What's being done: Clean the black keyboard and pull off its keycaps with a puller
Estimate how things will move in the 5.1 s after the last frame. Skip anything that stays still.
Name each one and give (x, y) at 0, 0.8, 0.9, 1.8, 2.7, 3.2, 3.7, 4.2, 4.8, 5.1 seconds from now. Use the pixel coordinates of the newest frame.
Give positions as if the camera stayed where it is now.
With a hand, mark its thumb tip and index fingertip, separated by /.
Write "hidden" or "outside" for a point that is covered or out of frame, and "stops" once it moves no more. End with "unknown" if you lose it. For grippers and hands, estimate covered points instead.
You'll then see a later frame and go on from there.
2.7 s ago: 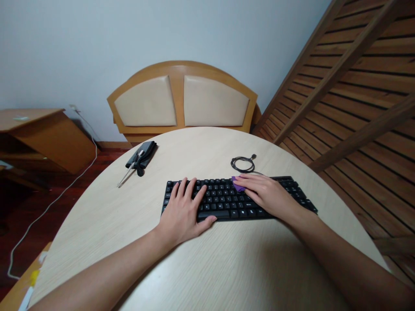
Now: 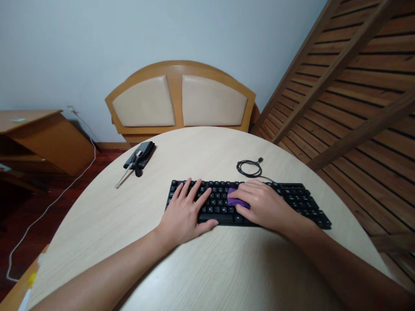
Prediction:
black wired keyboard: (244, 204) (245, 203) (245, 203) (250, 207) (237, 199) (235, 195) stops
purple cleaning cloth: (237, 199) (239, 186) (238, 180) (229, 213) (291, 164) (291, 167) (295, 166) stops
left hand: (216, 222)/(210, 189) (215, 222)/(211, 190) (214, 223)/(211, 190) (214, 226)/(211, 191) (209, 212)/(203, 183) unknown
right hand: (236, 201)/(230, 199) (240, 188)/(230, 183) (241, 184)/(231, 177) (231, 216)/(222, 213) (290, 161)/(293, 157) (290, 166)/(285, 162) (291, 156)/(286, 152) (233, 199)/(227, 181) (233, 191)/(227, 178) (236, 189)/(230, 180)

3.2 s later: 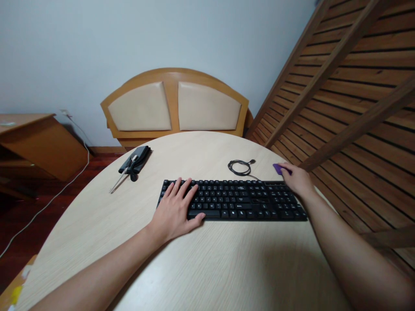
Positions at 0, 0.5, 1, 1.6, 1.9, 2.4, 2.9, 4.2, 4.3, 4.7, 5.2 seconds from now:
small white cleaning brush: (123, 175) (123, 175) (123, 175) (122, 173) (123, 174) (128, 171) (170, 177) (173, 183) (172, 183) (169, 183) (158, 184)
right hand: (281, 169)/(276, 164) (281, 160)/(277, 156) (227, 201)/(221, 183) (226, 194)/(221, 181) (230, 191)/(224, 182) (230, 191)/(224, 183) (230, 193)/(223, 183) stops

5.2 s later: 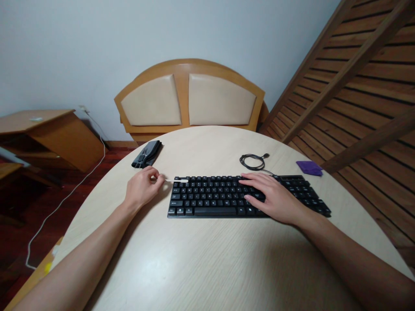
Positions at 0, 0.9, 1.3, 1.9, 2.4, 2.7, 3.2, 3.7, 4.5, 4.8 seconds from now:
small white cleaning brush: (171, 181) (171, 181) (177, 181) (189, 181) (194, 181) (190, 180) (194, 180) (197, 180) (194, 180) (192, 179)
left hand: (162, 175)/(159, 183) (163, 177)/(159, 181) (170, 177)/(165, 181) (174, 182)/(177, 184) (172, 184)/(186, 181) (168, 184)/(183, 180) (172, 184)/(186, 179) (174, 185)/(186, 181) (171, 182)/(182, 179) (170, 182)/(183, 178)

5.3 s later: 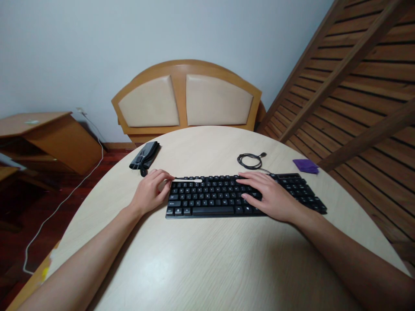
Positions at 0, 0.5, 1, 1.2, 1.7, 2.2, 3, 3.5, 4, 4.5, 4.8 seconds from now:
small white cleaning brush: (184, 181) (185, 180) (185, 180) (185, 179) (188, 186) (180, 186) (190, 186) (178, 184) (165, 185) (156, 186) (162, 185)
left hand: (169, 182)/(173, 182) (170, 182)/(176, 182) (169, 183)/(177, 181) (168, 184)/(177, 181) (170, 188)/(179, 187) (165, 188)/(172, 187) (170, 189)/(183, 185) (165, 186)/(168, 187) (156, 181)/(153, 184) (148, 182)/(145, 184) (153, 183)/(151, 185)

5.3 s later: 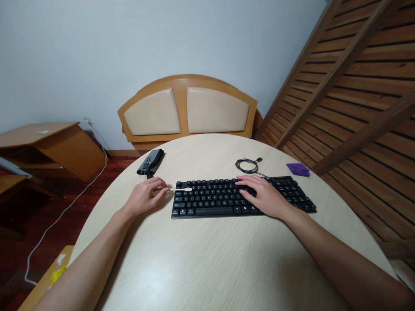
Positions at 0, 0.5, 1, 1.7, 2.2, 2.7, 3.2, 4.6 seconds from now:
black wired keyboard: (240, 197) (240, 197) (240, 197) (240, 197) (240, 197) (239, 198) (239, 197) (224, 202)
small white cleaning brush: (176, 189) (187, 190) (180, 188) (165, 186) (177, 186) (200, 182) (208, 181) (206, 184)
left hand: (168, 188)/(166, 191) (177, 191)/(177, 192) (169, 189)/(171, 189) (158, 186)/(156, 186) (170, 187)/(171, 187) (194, 182)/(193, 182) (201, 180)/(203, 182) (196, 183)/(202, 185)
right hand: (242, 190)/(234, 186) (242, 190)/(234, 186) (242, 190)/(235, 186) (241, 190)/(235, 186) (242, 190)/(235, 186) (241, 190)/(235, 186) (252, 180)/(248, 177) (259, 177)/(256, 177)

